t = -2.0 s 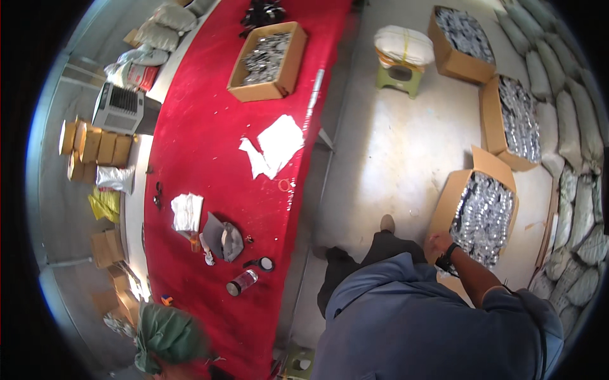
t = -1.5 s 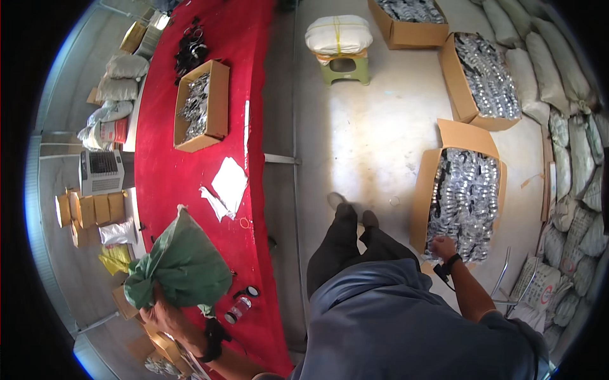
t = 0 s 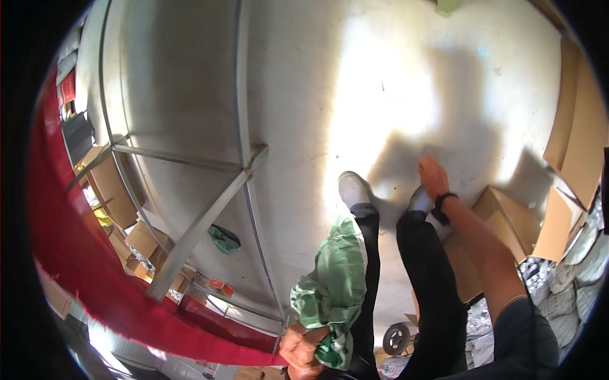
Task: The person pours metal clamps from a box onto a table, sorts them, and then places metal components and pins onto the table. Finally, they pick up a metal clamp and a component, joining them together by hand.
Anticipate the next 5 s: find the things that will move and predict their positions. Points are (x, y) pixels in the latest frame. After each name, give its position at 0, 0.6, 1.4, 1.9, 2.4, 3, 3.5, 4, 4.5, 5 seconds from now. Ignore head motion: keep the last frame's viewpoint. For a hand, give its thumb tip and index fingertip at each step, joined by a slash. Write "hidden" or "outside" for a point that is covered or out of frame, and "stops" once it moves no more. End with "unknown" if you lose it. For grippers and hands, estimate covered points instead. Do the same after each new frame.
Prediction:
green woven bag: (333, 285) outside hidden hidden hidden hidden hidden hidden hidden hidden
left hand: (336, 336)/(325, 331) outside unknown
right hand: (420, 167)/(421, 165) (485, 279)/(488, 274) unknown

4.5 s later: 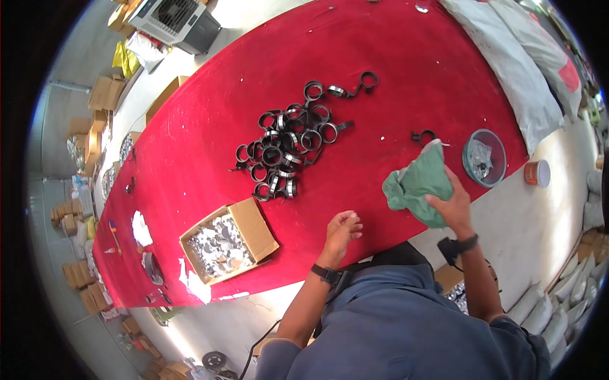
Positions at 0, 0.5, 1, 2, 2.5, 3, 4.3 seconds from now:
green woven bag: (421, 187) (420, 181) (405, 180) (401, 177) (417, 177) (408, 182) (453, 181)
left hand: (355, 214)/(355, 212) (335, 230)/(337, 229) (332, 231)/(335, 230) (329, 238)/(330, 236) (331, 238)/(334, 237) (328, 240)/(330, 240) (322, 243)/(324, 243)
right hand: (429, 198)/(443, 167) (432, 189)/(442, 161) (415, 190)/(426, 166) (413, 197)/(422, 173) (434, 179)/(440, 166) (384, 196)/(404, 170) (482, 188)/(475, 167)

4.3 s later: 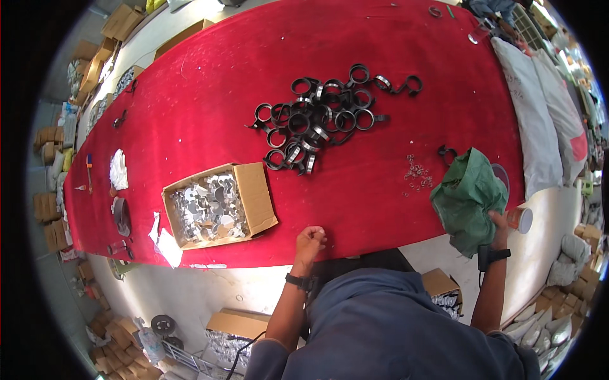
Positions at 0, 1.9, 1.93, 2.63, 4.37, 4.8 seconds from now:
green woven bag: (468, 200) (409, 210) (411, 210) (445, 221) (134, 157) (137, 174)
left hand: (322, 230)/(323, 230) (324, 234)/(324, 233) (323, 235)/(323, 234) (396, 204)/(409, 210) (114, 173)/(109, 165) (253, 203)/(232, 187)
right hand: (493, 214)/(488, 194) (420, 217)/(426, 209) (424, 219)/(429, 211) (460, 233)/(447, 221) (387, 242)/(379, 236) (399, 253)/(395, 249)

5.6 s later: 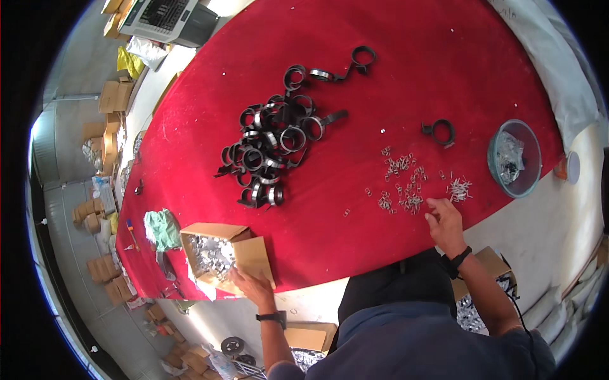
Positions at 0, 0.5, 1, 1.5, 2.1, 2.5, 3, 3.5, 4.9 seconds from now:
black and silver ring clamp: (275, 195) (275, 195) (260, 178) (259, 200) (333, 244) (334, 264) (356, 208) (361, 207) (355, 236)
left hand: (258, 272)/(240, 266) (375, 228)/(373, 203) (267, 188)/(259, 184) (248, 210)/(245, 204) (325, 251)/(331, 243) (322, 274)/(320, 263) (225, 256)/(225, 253) (204, 270)/(204, 268) (330, 265)/(326, 262)
right hand: (429, 220)/(430, 205) (417, 199)/(410, 179) (399, 230)/(401, 219) (405, 217)/(406, 210) (366, 258)/(365, 236) (353, 275)/(347, 265) (371, 233)/(374, 222) (372, 233)/(376, 220) (331, 265)/(333, 257)

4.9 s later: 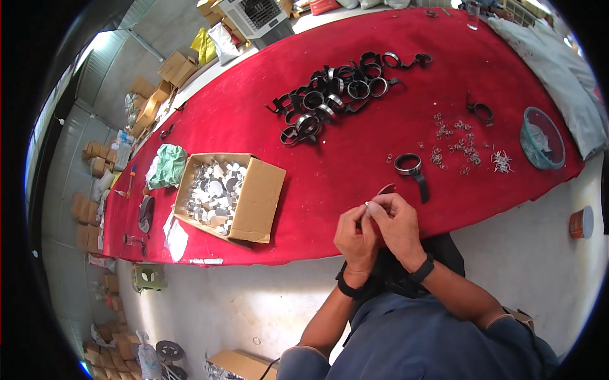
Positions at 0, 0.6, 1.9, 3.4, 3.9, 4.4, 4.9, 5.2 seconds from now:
black and silver ring clamp: (408, 164) (408, 164) (398, 171) (401, 183) (396, 187) (399, 182) (398, 172) (398, 173)
round metal disc lid: (383, 193) (437, 160) (404, 166) (399, 175) (396, 177) (400, 177) (399, 166) (399, 168)
left hand: (365, 211)/(362, 207) (416, 196)/(414, 181) (399, 177)/(394, 162) (390, 190)/(390, 175) (401, 213)/(397, 177) (405, 211)/(400, 180) (404, 198)/(397, 169) (397, 188)/(397, 168)
right hand: (370, 205)/(372, 201) (434, 177)/(435, 172) (409, 174)/(410, 174) (406, 172)/(401, 179) (399, 174)/(407, 168) (422, 146)/(421, 141) (417, 179)/(413, 173) (409, 183)/(408, 179)

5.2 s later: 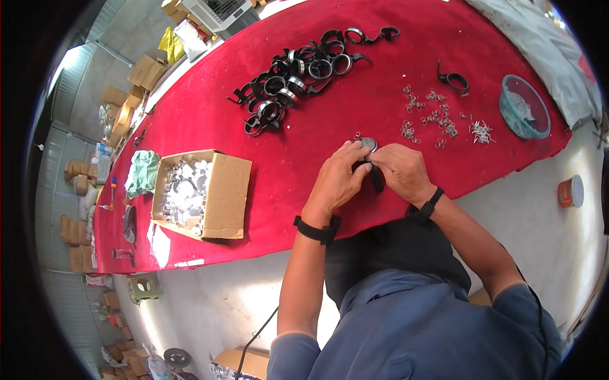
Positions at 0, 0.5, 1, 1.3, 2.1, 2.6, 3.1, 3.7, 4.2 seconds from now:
thin metal pin: hidden hidden hidden hidden hidden hidden hidden (415, 144) (378, 160)
right hand: (379, 161)/(377, 157) (378, 162)/(376, 157) (401, 164)/(398, 156) (480, 128)/(479, 124) (473, 115)/(474, 112) (472, 114)/(472, 111) (472, 119)/(472, 113) (420, 143)/(420, 143) (385, 158)/(384, 161)

